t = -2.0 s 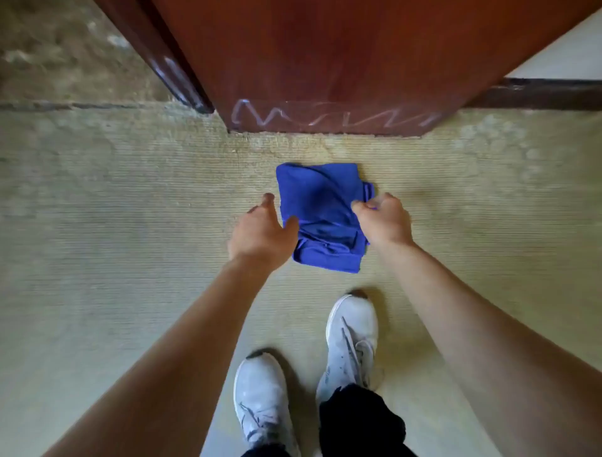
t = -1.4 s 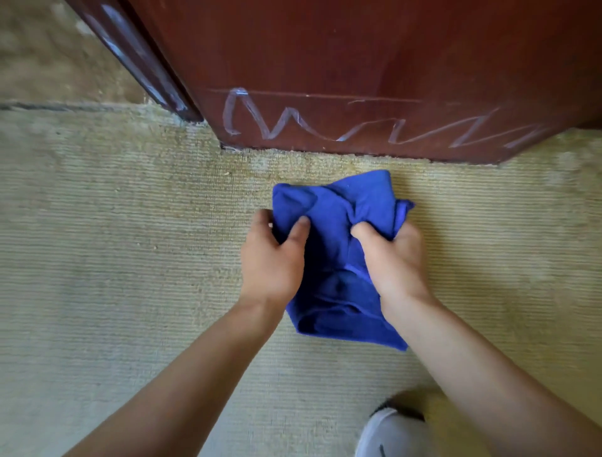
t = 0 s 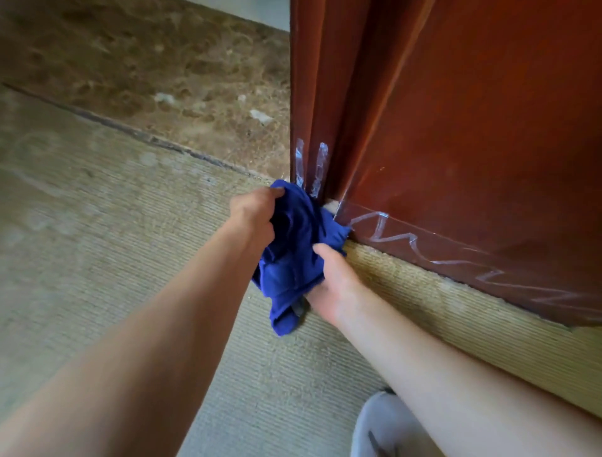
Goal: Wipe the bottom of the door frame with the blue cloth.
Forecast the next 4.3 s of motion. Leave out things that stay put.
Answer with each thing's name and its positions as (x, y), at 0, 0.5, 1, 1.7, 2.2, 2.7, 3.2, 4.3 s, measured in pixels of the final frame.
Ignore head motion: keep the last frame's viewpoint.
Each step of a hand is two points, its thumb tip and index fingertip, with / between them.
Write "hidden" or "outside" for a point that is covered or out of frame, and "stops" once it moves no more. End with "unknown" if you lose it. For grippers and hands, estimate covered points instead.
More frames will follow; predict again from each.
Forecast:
blue cloth: (295, 250) (305, 229) (302, 210) (321, 267) (334, 269) (333, 231) (327, 287) (338, 285)
left hand: (289, 193)/(285, 202) (293, 171)/(292, 168) (296, 139)/(292, 135) (304, 211)/(296, 216) (313, 207)/(311, 216) (314, 166)/(313, 168) (330, 232)/(333, 227) (325, 239)/(327, 229)
right hand: (305, 251)/(296, 246) (312, 237)/(298, 229) (306, 224)/(291, 214) (334, 259)/(325, 256) (351, 256)/(336, 250) (349, 238)/(327, 226) (340, 282)/(330, 285) (349, 272)/(339, 275)

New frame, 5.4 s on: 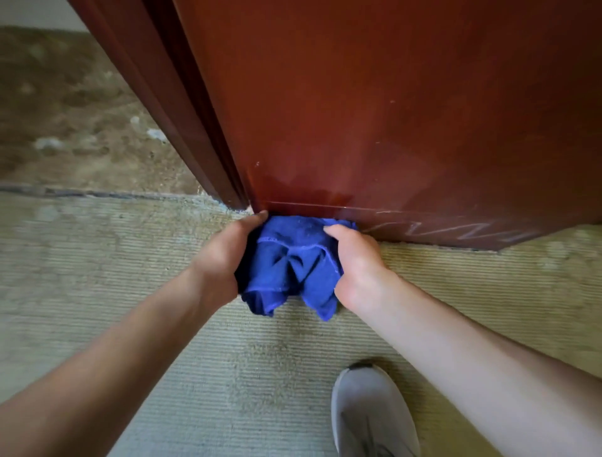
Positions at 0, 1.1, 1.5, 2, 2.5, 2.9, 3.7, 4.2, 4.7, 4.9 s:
blue cloth: (293, 261) (309, 264) (315, 269) (354, 269) (407, 241) (418, 239) (447, 277) (476, 263) (535, 254) (453, 281)
left hand: (271, 219)/(281, 233) (291, 225)/(289, 229) (286, 226)/(285, 236) (332, 238)/(324, 240) (363, 203)/(375, 212) (378, 190)/(384, 207) (424, 252)/(434, 253) (446, 234)/(450, 240) (509, 228)/(510, 229) (435, 256)/(431, 259)
right hand: (317, 232)/(319, 232) (330, 237)/(319, 235) (341, 245)/(328, 244) (387, 246)/(377, 243) (448, 220)/(448, 211) (465, 208)/(444, 199) (478, 252)/(464, 249) (516, 241)/(514, 234) (601, 229)/outside (493, 256)/(489, 249)

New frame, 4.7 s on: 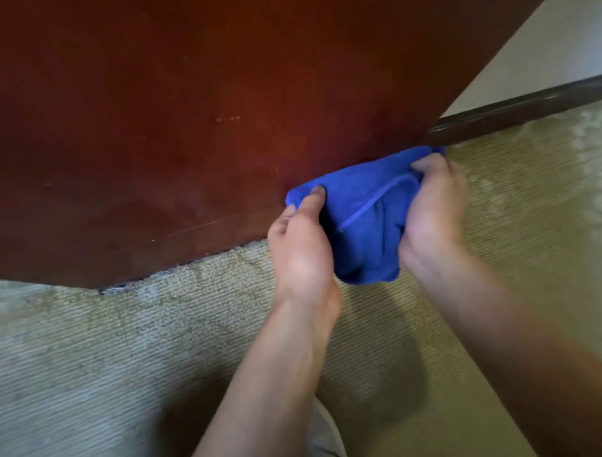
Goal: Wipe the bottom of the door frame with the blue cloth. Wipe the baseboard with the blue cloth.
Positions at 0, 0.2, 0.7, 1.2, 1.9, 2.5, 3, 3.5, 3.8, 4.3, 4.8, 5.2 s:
blue cloth: (367, 211) (331, 255) (287, 254) (313, 229) (361, 174) (293, 245) (398, 276) (438, 226) (468, 228) (400, 230) (396, 209) (385, 234)
left hand: (332, 197)/(334, 197) (303, 239)/(303, 242) (265, 265)/(275, 259) (265, 230)/(278, 219) (305, 168)/(321, 195) (201, 214)/(204, 214) (366, 236)/(358, 237) (411, 233)/(398, 217) (462, 238)/(453, 233) (384, 247)/(393, 234) (377, 227)/(383, 210) (377, 255)/(372, 236)
right hand: (413, 166)/(416, 159) (359, 216)/(354, 210) (317, 219)/(323, 213) (362, 188)/(361, 189) (428, 130)/(432, 121) (313, 223)/(299, 213) (405, 226)/(397, 220) (465, 193)/(469, 183) (489, 171)/(481, 172) (412, 188)/(397, 178) (421, 144)/(423, 148) (404, 176)/(404, 177)

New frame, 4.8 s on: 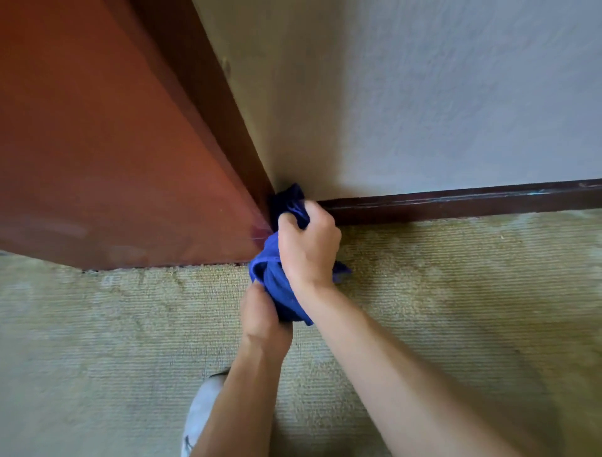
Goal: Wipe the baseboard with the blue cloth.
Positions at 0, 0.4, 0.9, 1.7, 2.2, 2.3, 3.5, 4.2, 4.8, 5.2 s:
blue cloth: (274, 268) (272, 287) (304, 287) (387, 275) (350, 247) (356, 225) (352, 233) (410, 230) (415, 220) (386, 240)
left hand: (272, 279)/(284, 265) (276, 304)/(283, 285) (281, 296)/(285, 294) (345, 257)/(348, 255) (313, 227)/(316, 233) (317, 219)/(313, 221) (313, 225)/(305, 224) (371, 218)/(367, 217) (375, 204)/(368, 213) (343, 228)/(349, 226)
right hand: (289, 217)/(289, 221) (284, 241)/(283, 242) (326, 265)/(324, 267) (403, 259)/(397, 252) (359, 243)/(353, 239) (358, 233)/(351, 232) (354, 243)/(346, 233) (421, 217)/(412, 214) (418, 219)/(406, 218) (391, 227)/(385, 224)

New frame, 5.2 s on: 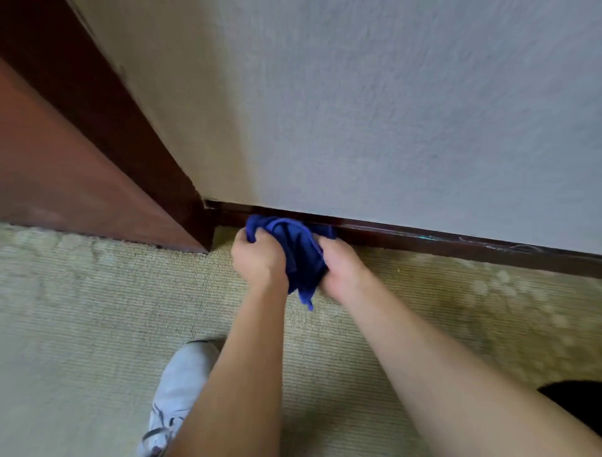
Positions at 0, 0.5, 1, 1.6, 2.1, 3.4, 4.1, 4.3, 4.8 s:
blue cloth: (297, 252) (356, 303) (362, 254) (407, 257) (406, 267) (407, 289) (440, 261) (500, 289) (510, 257)
left hand: (258, 231)/(266, 231) (334, 268)/(324, 280) (334, 230)/(340, 227) (392, 247)/(383, 244) (394, 263)/(392, 243) (376, 274)/(380, 285) (412, 228)/(397, 235) (471, 265)/(459, 268) (475, 243)/(485, 253)
right hand: (305, 241)/(306, 238) (383, 265)/(379, 268) (389, 245)/(384, 241) (420, 262)/(412, 256) (410, 283)/(406, 271) (436, 283)/(433, 275) (468, 256)/(456, 250) (516, 276)/(505, 269) (513, 258)/(486, 255)

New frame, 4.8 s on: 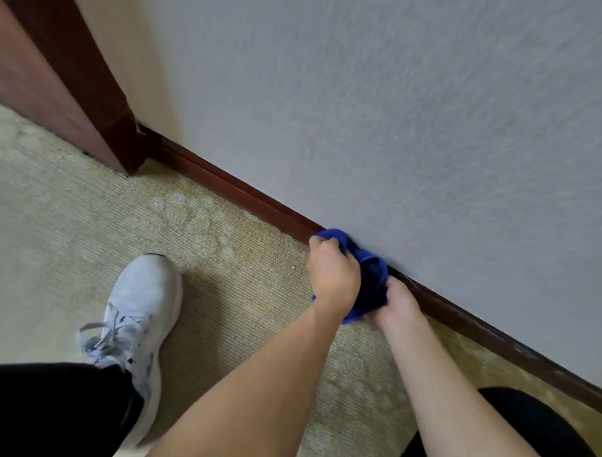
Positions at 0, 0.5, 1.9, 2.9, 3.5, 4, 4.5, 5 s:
blue cloth: (367, 275) (373, 308) (315, 285) (366, 319) (411, 314) (415, 320) (431, 342) (451, 348)
left hand: (338, 250)/(340, 260) (351, 281)/(351, 287) (292, 286)/(300, 279) (358, 298)/(345, 292) (402, 291)/(383, 291) (400, 289)/(384, 287) (424, 314)/(424, 325) (438, 319)/(441, 340)
right hand: (374, 280)/(359, 274) (386, 302)/(380, 294) (335, 269)/(332, 268) (414, 314)/(410, 313) (442, 332)/(430, 328) (437, 317)/(428, 316) (445, 335)/(438, 327) (460, 346)/(451, 338)

